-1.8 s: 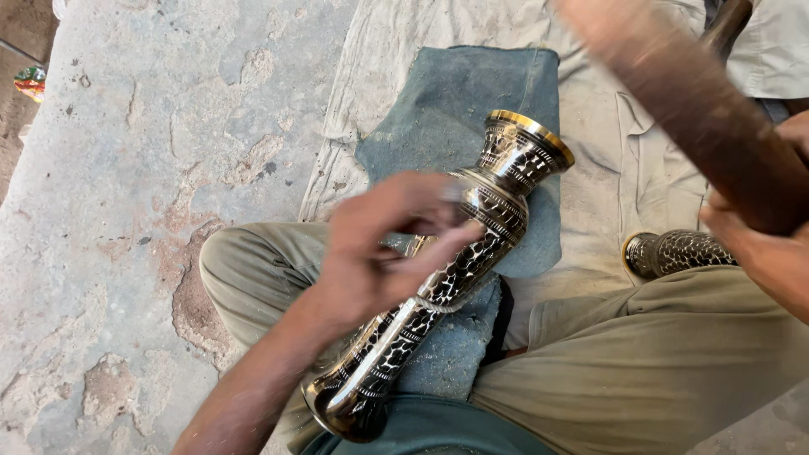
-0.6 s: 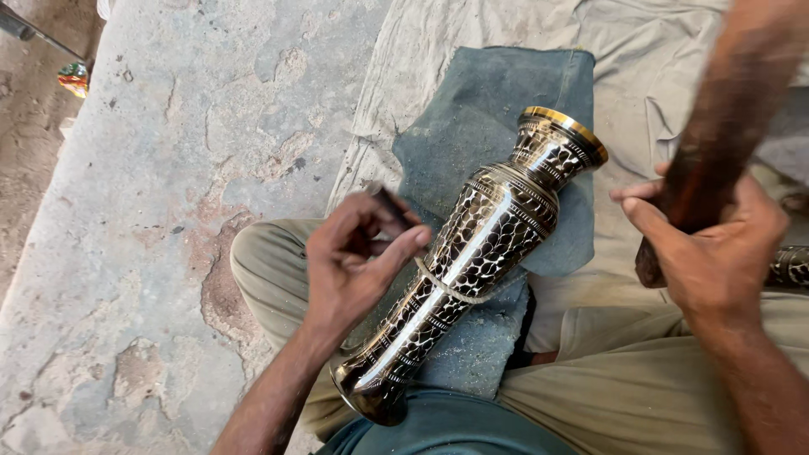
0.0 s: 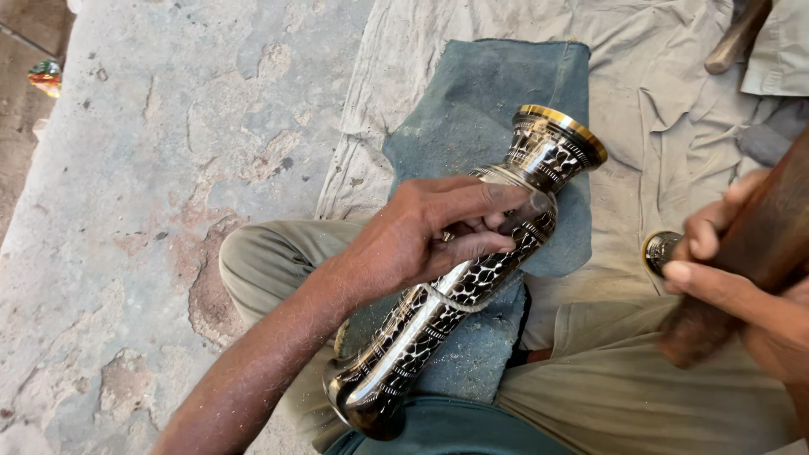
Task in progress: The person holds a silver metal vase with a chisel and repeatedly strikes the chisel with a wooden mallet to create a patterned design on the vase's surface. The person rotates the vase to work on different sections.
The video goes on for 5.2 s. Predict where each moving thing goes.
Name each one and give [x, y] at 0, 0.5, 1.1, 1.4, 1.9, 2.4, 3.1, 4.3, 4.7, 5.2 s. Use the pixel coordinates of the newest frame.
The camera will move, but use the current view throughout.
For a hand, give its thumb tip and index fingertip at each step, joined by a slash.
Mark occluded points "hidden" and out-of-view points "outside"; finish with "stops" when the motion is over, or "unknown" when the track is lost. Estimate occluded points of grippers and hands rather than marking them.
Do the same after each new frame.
small metal chisel: [518, 215] [538, 223] [541, 227] [540, 229] [538, 226] [541, 222] [535, 219] [536, 205] [542, 210] [542, 204]
wooden mallet stick: [752, 246] [679, 214] [649, 205] [761, 175] [716, 268] [781, 219] [776, 220] [774, 198] [783, 191] outside
left hand: [507, 247]/[526, 194] [520, 258]/[547, 209] [523, 260]/[539, 219] [522, 258]/[548, 213] [524, 255]/[551, 204] [524, 252]/[556, 200] [519, 249]/[550, 200] [520, 243]/[541, 190] [521, 249]/[549, 191] [525, 243]/[550, 179]
right hand: [701, 257]/[702, 244] [699, 303]/[717, 262] [656, 281]/[671, 262] [675, 312]/[691, 302] [715, 318]/[739, 331] [717, 308]/[739, 340] [725, 295]/[750, 332] [724, 319]/[746, 331] [740, 326]/[756, 326] [772, 335]/[783, 323]

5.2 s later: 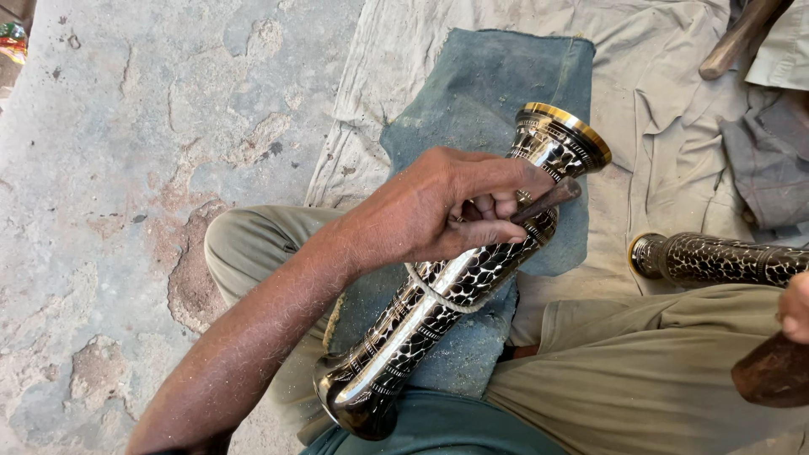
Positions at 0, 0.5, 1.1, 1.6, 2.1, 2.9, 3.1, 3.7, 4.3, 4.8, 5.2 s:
small metal chisel: [541, 203] [421, 148] [332, 204] [511, 189] [530, 190] [533, 195] [531, 196] [533, 189] [521, 190] [518, 197] [421, 166]
wooden mallet stick: [776, 370] [753, 393] [679, 387] [660, 314] [754, 298] [749, 155] [616, 157] [745, 152] [784, 164] [632, 138] [726, 186]
left hand: [522, 242]/[550, 179] [430, 201]/[429, 156] [348, 227]/[338, 194] [509, 225]/[523, 174] [523, 225]/[539, 167] [520, 227]/[537, 173] [520, 229]/[538, 174] [519, 223]/[537, 166] [509, 223]/[522, 166] [502, 231]/[512, 189] [454, 200]/[436, 143]
right hand: [743, 336]/[753, 325] [688, 361]/[718, 333] [522, 358]/[552, 345] [546, 360]/[566, 331] [661, 307]/[695, 248] [682, 236]/[709, 195] [659, 245]/[663, 213] [688, 220]/[665, 205] [661, 231]/[685, 192] [655, 260]/[673, 218] [623, 283]/[644, 251]

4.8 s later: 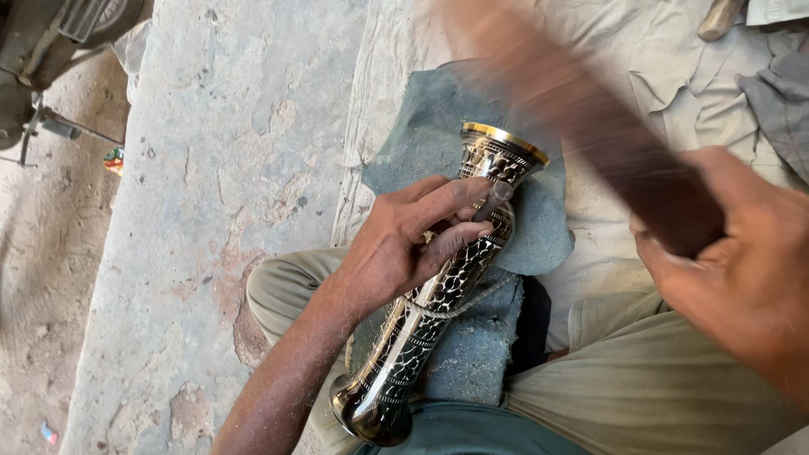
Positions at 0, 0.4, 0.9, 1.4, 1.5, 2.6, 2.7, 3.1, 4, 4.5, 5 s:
small metal chisel: [489, 205] [382, 196] [496, 232] [495, 227] [507, 244] [523, 252] [524, 251] [524, 249] [515, 245] [515, 232] [509, 229]
wooden mallet stick: [594, 126] [720, 150] [747, 213] [737, 288] [721, 218] [632, 313] [727, 300] [733, 323] [653, 323] [753, 380] [756, 389]
left hand: [481, 238]/[483, 198] [418, 219]/[391, 175] [490, 263]/[501, 218] [492, 260]/[507, 222] [498, 266]/[516, 231] [505, 271]/[544, 231] [503, 272]/[543, 232] [502, 271]/[539, 232] [498, 265]/[528, 224] [497, 259]/[523, 211] [499, 255]/[519, 209]
right hand: [651, 240]/[656, 194] [638, 270]/[651, 233] [666, 299]/[688, 261] [651, 343]/[672, 334] [641, 363]/[653, 355] [630, 390]/[656, 356] [627, 388]/[653, 361] [634, 382]/[656, 359] [664, 406]/[683, 377] [675, 388]/[686, 391] [669, 400]/[691, 405]

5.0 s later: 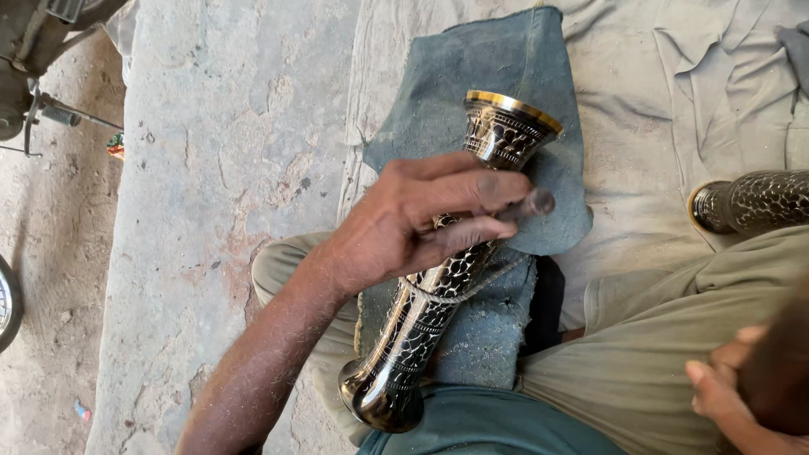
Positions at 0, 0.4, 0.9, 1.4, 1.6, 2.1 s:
wooden mallet stick: [781, 367] [741, 233] [646, 251] [676, 237] [659, 243] [780, 212]
left hand: [512, 237]/[533, 187] [508, 231]/[528, 185] [504, 230]/[521, 180] stops
right hand: [687, 377]/[710, 382] [692, 361]/[720, 355] [678, 335]/[689, 299] [678, 332]/[701, 290] [685, 325]/[710, 283] [701, 333]/[710, 298]

